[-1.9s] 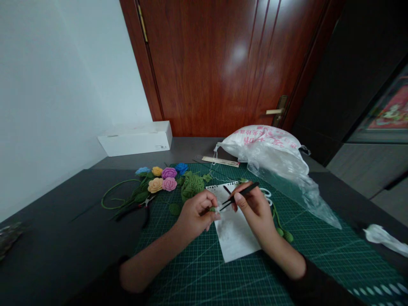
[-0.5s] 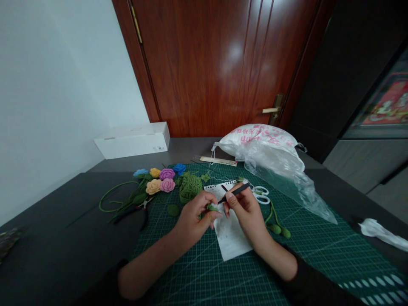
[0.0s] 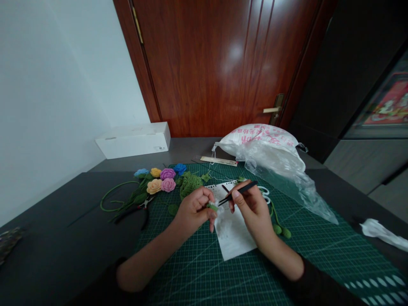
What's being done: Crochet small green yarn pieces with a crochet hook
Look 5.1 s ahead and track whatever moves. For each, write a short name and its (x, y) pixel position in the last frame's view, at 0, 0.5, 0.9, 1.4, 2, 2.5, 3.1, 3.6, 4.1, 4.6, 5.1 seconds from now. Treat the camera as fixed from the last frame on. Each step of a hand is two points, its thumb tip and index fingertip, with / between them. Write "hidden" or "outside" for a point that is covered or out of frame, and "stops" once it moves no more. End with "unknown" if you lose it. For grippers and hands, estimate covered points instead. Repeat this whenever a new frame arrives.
black tweezers: (238, 193) (234, 193) (231, 197) (238, 193) (237, 193) (230, 199) (243, 191) (235, 194) (231, 201) (240, 191) (238, 195)
small green crocheted bud with white stuffing: (212, 207) (218, 218) (219, 226) (215, 213) (217, 215) (218, 224) (215, 212) (217, 216) stops
left hand: (221, 212)/(211, 204) (227, 223)/(214, 212) (228, 228)/(218, 218) (224, 220)/(216, 212) (223, 221)/(214, 212) (226, 229)/(216, 218) (222, 216)/(214, 209) (224, 222)/(216, 214) (225, 227)/(217, 219) (222, 225)/(214, 216) (222, 224)/(214, 216)
right hand: (233, 190)/(235, 194) (229, 192)/(233, 197) (224, 201)/(229, 205) (236, 190)/(236, 195) (232, 192)/(235, 197) (221, 204)/(225, 209) (240, 189)/(239, 193) (230, 192)/(234, 199) (223, 205)/(225, 211) (238, 191)/(235, 194) (232, 195)/(234, 200)

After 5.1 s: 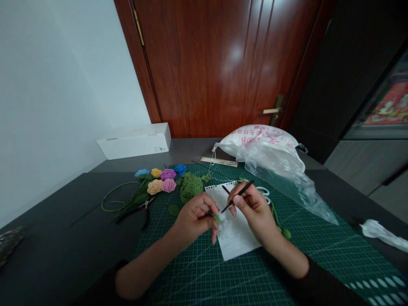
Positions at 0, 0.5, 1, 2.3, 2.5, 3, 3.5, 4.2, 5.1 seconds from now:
black tweezers: (238, 196) (231, 206) (239, 195) (237, 195) (237, 195) (233, 197) (238, 210) (239, 197) (230, 209)
small green crocheted bud with white stuffing: (217, 219) (216, 224) (215, 215) (215, 215) (215, 217) (217, 218) (213, 209) (213, 213) (216, 228)
left hand: (222, 224)/(214, 216) (226, 229)/(216, 220) (222, 220)/(214, 212) (222, 222)/(213, 213) (222, 223)/(213, 213) (224, 223)/(215, 215) (214, 206)/(208, 203) (219, 216)/(213, 211) (224, 230)/(211, 222)
right hand: (232, 195)/(234, 201) (223, 209)/(223, 217) (236, 193)/(234, 198) (234, 193)/(235, 198) (232, 193)/(233, 200) (228, 201)/(227, 207) (229, 212)/(225, 214) (234, 196)/(234, 201) (223, 211)/(223, 219)

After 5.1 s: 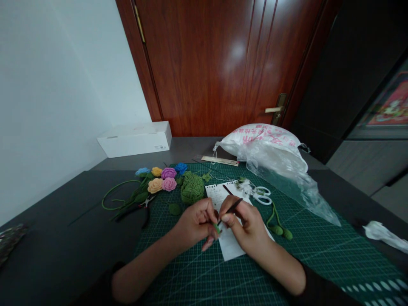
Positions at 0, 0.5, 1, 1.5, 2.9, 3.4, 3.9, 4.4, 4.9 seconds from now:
black tweezers: (231, 209) (236, 196) (238, 198) (236, 196) (243, 216) (245, 203) (236, 204) (243, 202) (240, 200)
small green crocheted bud with white stuffing: (217, 229) (210, 209) (209, 209) (211, 211) (211, 207) (211, 207) (210, 213) (207, 205) (209, 207)
left hand: (224, 231)/(212, 222) (220, 215)/(213, 207) (218, 215)/(210, 208) (220, 217)/(210, 208) (220, 214)/(210, 206) (219, 214)/(209, 206) (211, 218)/(208, 210) (212, 213)/(207, 203) (212, 214)/(207, 205)
right hand: (224, 211)/(224, 219) (229, 197)/(231, 204) (234, 197)/(234, 203) (232, 194)/(233, 201) (227, 214)/(226, 214) (236, 199)/(235, 208) (224, 205)/(225, 213) (234, 200)/(233, 207) (232, 197)/(232, 205)

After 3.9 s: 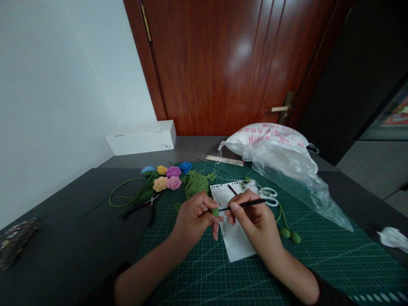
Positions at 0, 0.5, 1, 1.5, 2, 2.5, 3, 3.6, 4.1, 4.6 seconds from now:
black tweezers: (243, 205) (250, 203) (248, 200) (241, 205) (246, 202) (244, 198) (246, 197) (248, 202) (242, 204) (245, 197)
small green crocheted bud with white stuffing: (215, 212) (213, 205) (215, 206) (215, 212) (214, 203) (217, 210) (219, 209) (217, 208) (219, 216) (218, 207)
left hand: (217, 218)/(214, 209) (218, 213)/(213, 202) (218, 214)/(213, 205) (220, 218)/(214, 209) (221, 211)/(214, 203) (222, 212)/(216, 208) (221, 211)/(218, 211) (219, 208)/(218, 207) (219, 214)/(219, 214) (219, 210)/(215, 207)
right hand: (231, 205)/(232, 213) (241, 201)/(240, 208) (239, 197)/(239, 205) (232, 204)/(230, 214) (238, 200)/(236, 204) (236, 196)/(236, 203) (236, 198)/(235, 206) (239, 200)/(237, 208) (230, 205)/(230, 212) (239, 193)/(239, 202)

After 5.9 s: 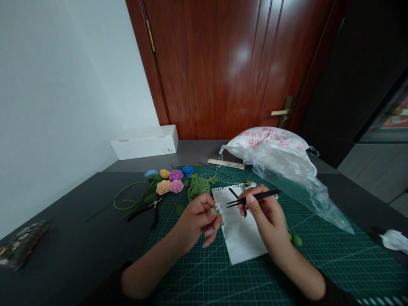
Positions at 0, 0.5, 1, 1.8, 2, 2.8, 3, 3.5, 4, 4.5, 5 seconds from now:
black tweezers: (254, 198) (246, 203) (248, 206) (252, 203) (245, 206) (248, 207) (254, 204) (250, 207) (245, 207) (249, 207) (242, 209)
small green crocheted bud with white stuffing: (217, 212) (218, 217) (219, 219) (217, 214) (219, 217) (219, 215) (218, 213) (218, 214) (218, 215) (217, 214) (219, 221)
left hand: (218, 211)/(214, 210) (218, 214)/(218, 215) (217, 216)/(219, 215) (217, 211)/(216, 211) (218, 214)/(217, 212) (219, 216)/(217, 213) (219, 213)/(215, 211) (221, 216)/(215, 212) (221, 219)/(215, 213) (221, 219)/(214, 212) (225, 226)/(216, 218)
right hand: (246, 197)/(244, 203) (242, 204)/(238, 204) (238, 207)/(237, 213) (246, 203)/(242, 203) (240, 207)/(237, 208) (240, 210)/(236, 211) (248, 205)/(244, 206) (242, 207)/(240, 210) (237, 209)/(233, 211) (242, 207)/(238, 209) (233, 210)/(231, 215)

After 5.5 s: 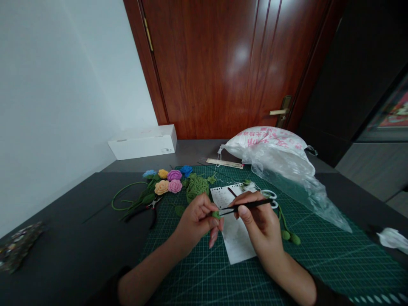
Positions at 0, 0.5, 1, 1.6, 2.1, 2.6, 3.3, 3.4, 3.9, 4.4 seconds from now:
black tweezers: (247, 206) (243, 207) (250, 202) (244, 203) (238, 224) (249, 206) (240, 207) (239, 215) (250, 209) (245, 210)
small green crocheted bud with white stuffing: (216, 215) (219, 220) (217, 215) (218, 218) (221, 229) (216, 215) (219, 224) (219, 226) (216, 216) (217, 218)
left hand: (221, 220)/(213, 213) (222, 224)/(214, 216) (221, 219)/(213, 212) (221, 220)/(216, 215) (222, 226)/(216, 223) (215, 213)/(215, 214) (219, 222)/(218, 220) (219, 223)/(218, 221) (215, 209)/(216, 213) (216, 210)/(217, 215)
right hand: (241, 205)/(238, 206) (235, 207)/(232, 213) (245, 203)/(240, 205) (237, 203)/(234, 209) (229, 222)/(226, 232) (244, 210)/(238, 209) (233, 210)/(231, 217) (230, 217)/(228, 225) (243, 212)/(237, 210) (240, 211)/(235, 211)

